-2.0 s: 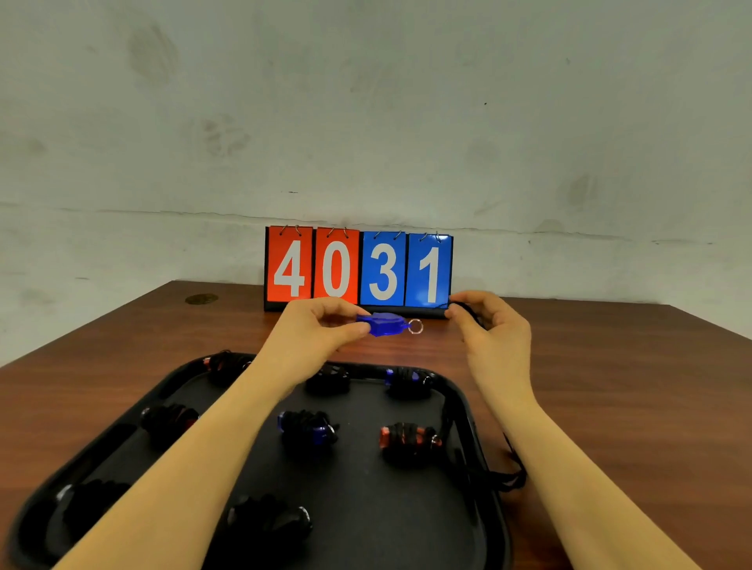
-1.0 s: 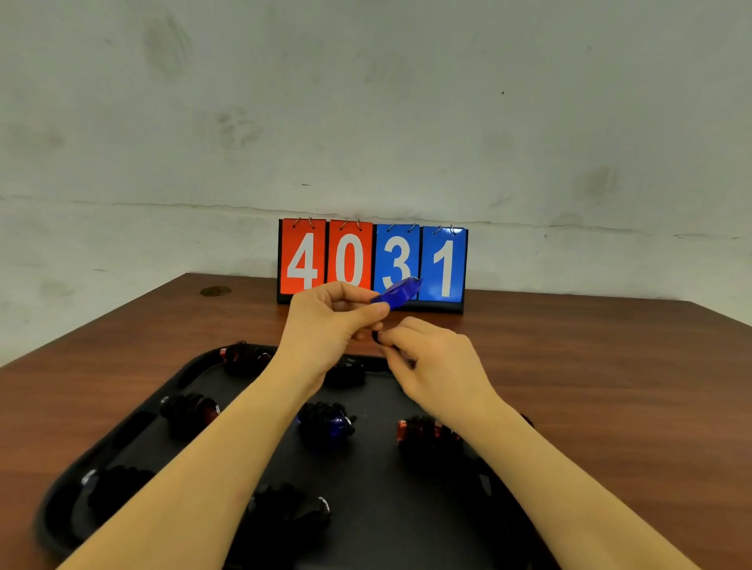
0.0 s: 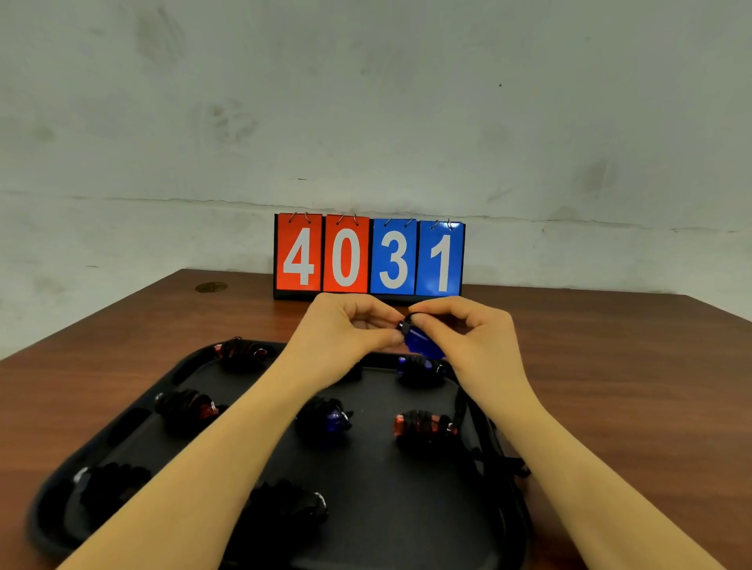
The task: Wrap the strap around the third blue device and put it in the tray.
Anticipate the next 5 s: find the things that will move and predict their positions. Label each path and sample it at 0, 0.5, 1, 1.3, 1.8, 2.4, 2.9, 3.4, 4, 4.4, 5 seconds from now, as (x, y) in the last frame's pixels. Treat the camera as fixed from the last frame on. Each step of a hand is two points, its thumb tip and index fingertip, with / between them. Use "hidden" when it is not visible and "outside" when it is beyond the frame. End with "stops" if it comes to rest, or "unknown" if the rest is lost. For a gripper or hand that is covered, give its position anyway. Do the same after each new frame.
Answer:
blue whistle with black strap: (419, 338) (431, 343) (405, 299) (399, 305) (412, 337) (408, 306) (386, 306) (408, 337) (411, 312) (388, 301) (404, 330)
left hand: (402, 334)/(408, 316) (402, 344)/(409, 325) (382, 306)/(379, 290) (377, 304)/(378, 292) (388, 328)/(399, 317) (383, 309)/(384, 296) (364, 303)/(369, 290) (384, 328)/(397, 319) (382, 311)/(388, 295) (364, 299)/(366, 288) (381, 319)/(391, 310)
right hand: (418, 316)/(413, 303) (420, 324)/(414, 320) (394, 331)/(384, 335) (396, 329)/(389, 331) (424, 308)/(415, 303) (395, 336)/(386, 337) (406, 320)/(396, 326) (432, 308)/(421, 300) (401, 329)/(392, 336) (390, 330)/(379, 336) (424, 313)/(412, 310)

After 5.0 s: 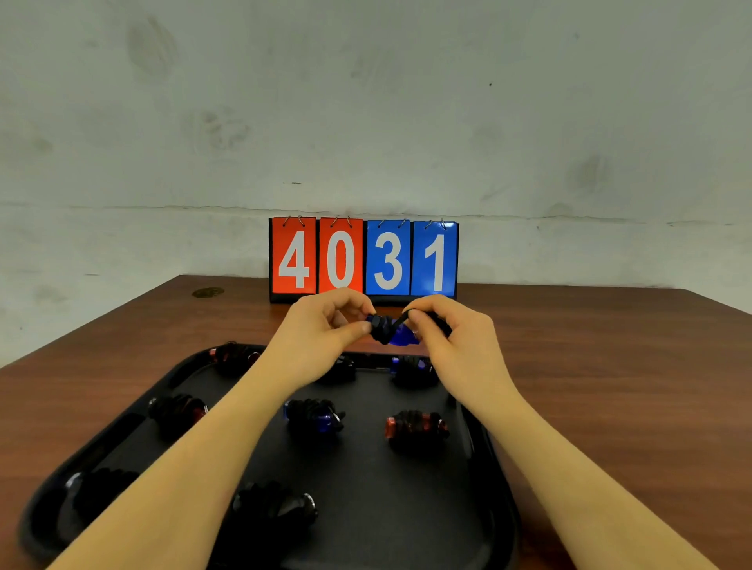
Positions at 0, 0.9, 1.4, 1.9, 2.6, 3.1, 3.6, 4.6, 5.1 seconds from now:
blue whistle with black strap: (394, 331) (384, 305) (373, 312) (395, 329) (393, 309) (393, 309) (389, 315) (371, 328) (381, 324)
left hand: (371, 321)/(380, 311) (362, 305)/(363, 294) (354, 306)/(358, 298) (371, 323)/(380, 313) (368, 312)/(373, 295) (378, 312)/(375, 310) (389, 331)/(388, 305) (396, 340)/(385, 314) (403, 341)/(396, 300)
right hand: (413, 313)/(401, 311) (383, 335)/(370, 346) (398, 322)/(392, 318) (415, 313)/(403, 306) (412, 315)/(406, 307) (408, 310)/(407, 307) (407, 316)/(399, 311) (394, 324)/(390, 314) (398, 321)/(396, 307)

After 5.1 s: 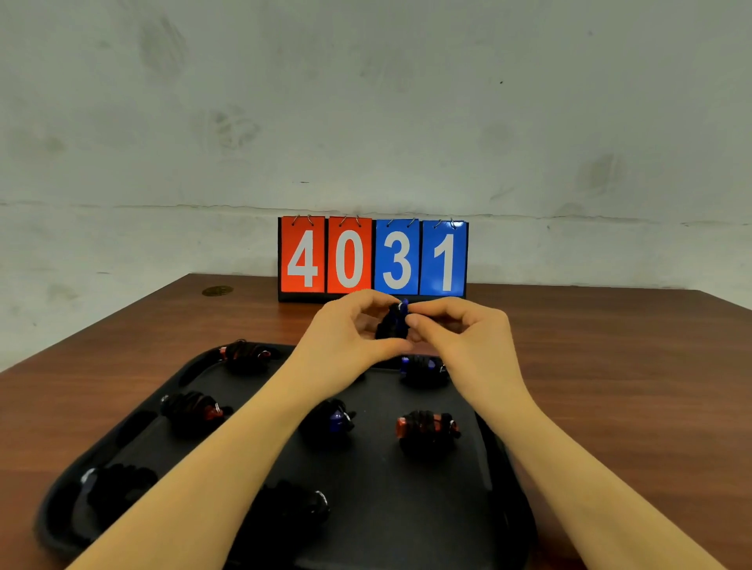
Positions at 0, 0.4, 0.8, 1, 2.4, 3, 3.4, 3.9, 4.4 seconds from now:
left hand: (415, 340)/(408, 299) (408, 348)/(401, 313) (415, 343)/(413, 293) (420, 345)/(414, 295) (394, 310)/(406, 295) (399, 304)/(410, 304) (401, 311)/(412, 313) (410, 318)/(418, 310) (407, 319)/(413, 311)
right hand: (410, 320)/(409, 305) (409, 320)/(406, 313) (409, 320)/(404, 314) (411, 317)/(408, 311) (414, 313)/(408, 298) (411, 312)/(412, 301) (411, 321)/(409, 313) (413, 325)/(418, 325) (412, 329)/(413, 325)

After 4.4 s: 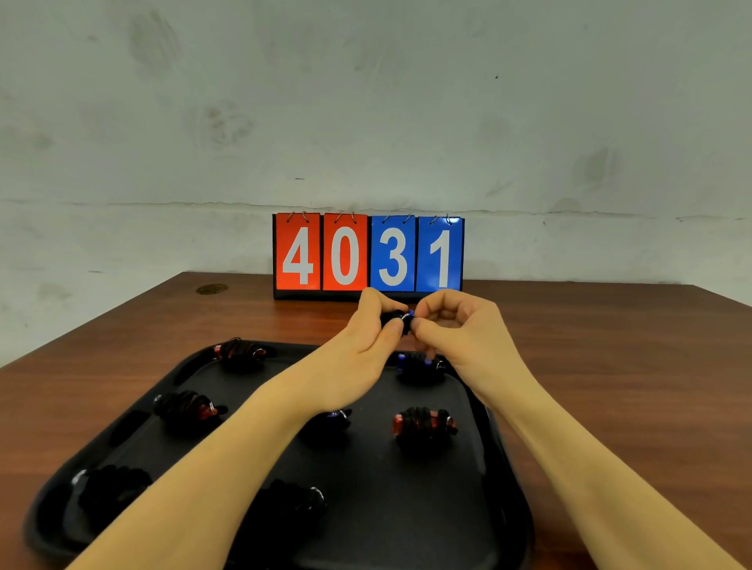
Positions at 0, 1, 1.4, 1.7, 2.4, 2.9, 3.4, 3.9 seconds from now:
blue whistle with black strap: (398, 321) (393, 314) (400, 321) (397, 312) (393, 317) (391, 314) (383, 324) (378, 326)
left hand: (403, 316)/(409, 307) (411, 326)/(402, 305) (422, 335)/(411, 310) (411, 324)/(407, 300) (406, 330)/(405, 309) (394, 311)/(401, 307) (394, 313)/(400, 312) (401, 323)/(402, 316)
right hand: (408, 326)/(409, 321) (416, 307)/(408, 299) (415, 308)/(414, 301) (418, 301)/(416, 294) (412, 310)/(412, 306) (404, 316)/(398, 290) (396, 322)/(396, 315) (397, 318)/(395, 322)

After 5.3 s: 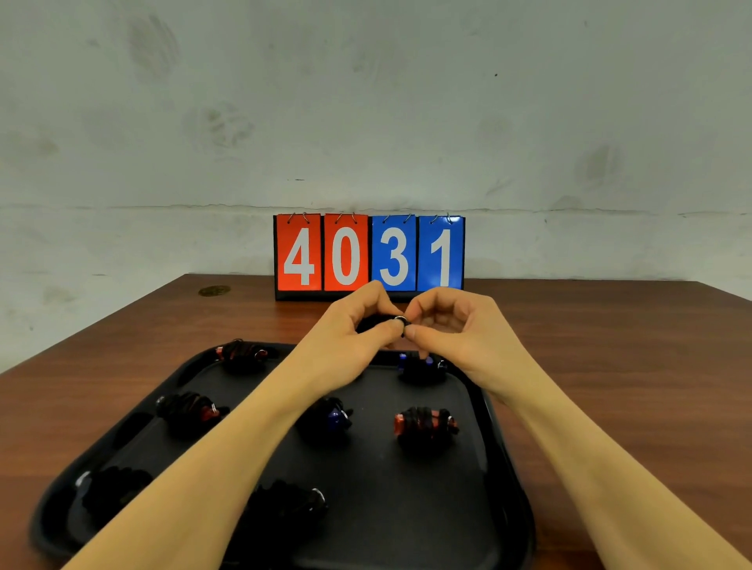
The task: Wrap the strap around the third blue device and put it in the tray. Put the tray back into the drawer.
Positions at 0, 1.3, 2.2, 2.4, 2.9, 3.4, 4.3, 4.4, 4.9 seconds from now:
blue whistle with black strap: (381, 324) (389, 315) (430, 475) stops
black plastic tray: (304, 454) (304, 454) (304, 454) (304, 454) (304, 454) (301, 457) (315, 421) (317, 418) (317, 400)
left hand: (403, 320)/(403, 322) (418, 318)/(419, 307) (452, 538)/(450, 474) (442, 521)/(445, 459) (454, 530)/(444, 440) (218, 430)/(202, 398) (203, 386)/(166, 364) (205, 378)/(168, 358) (208, 372)/(164, 342)
right hand: (403, 331)/(402, 322) (416, 315)/(424, 315) (480, 506)/(473, 495) (480, 504)/(463, 492) (509, 475)/(477, 448) (445, 456)/(495, 436) (428, 396)/(471, 398) (431, 390)/(473, 390) (458, 379)/(506, 367)

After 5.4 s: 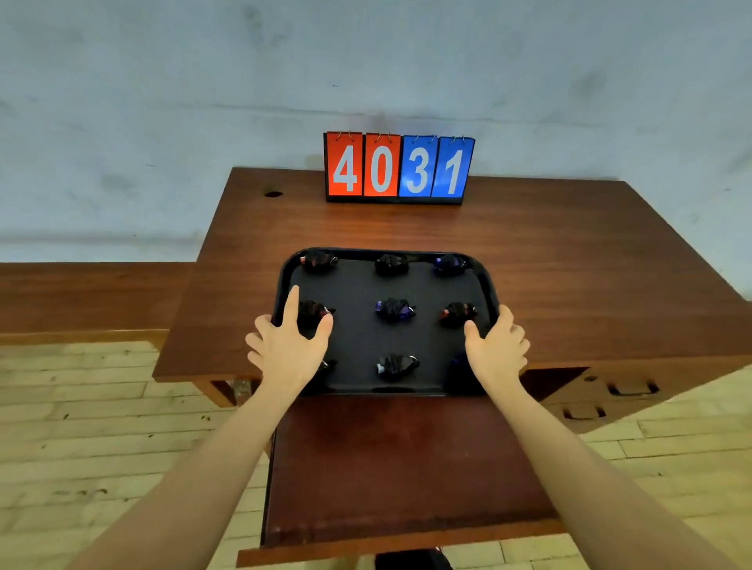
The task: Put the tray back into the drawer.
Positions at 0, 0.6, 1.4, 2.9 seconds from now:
black plastic tray: (389, 320) (412, 421) (409, 451) (407, 434)
left hand: (327, 313)/(292, 285) (339, 418)/(305, 387) (327, 463)/(297, 447) (385, 537)/(369, 524)
right hand: (469, 321)/(503, 307) (498, 414)/(532, 410) (491, 447)/(515, 439) (426, 533)/(439, 514)

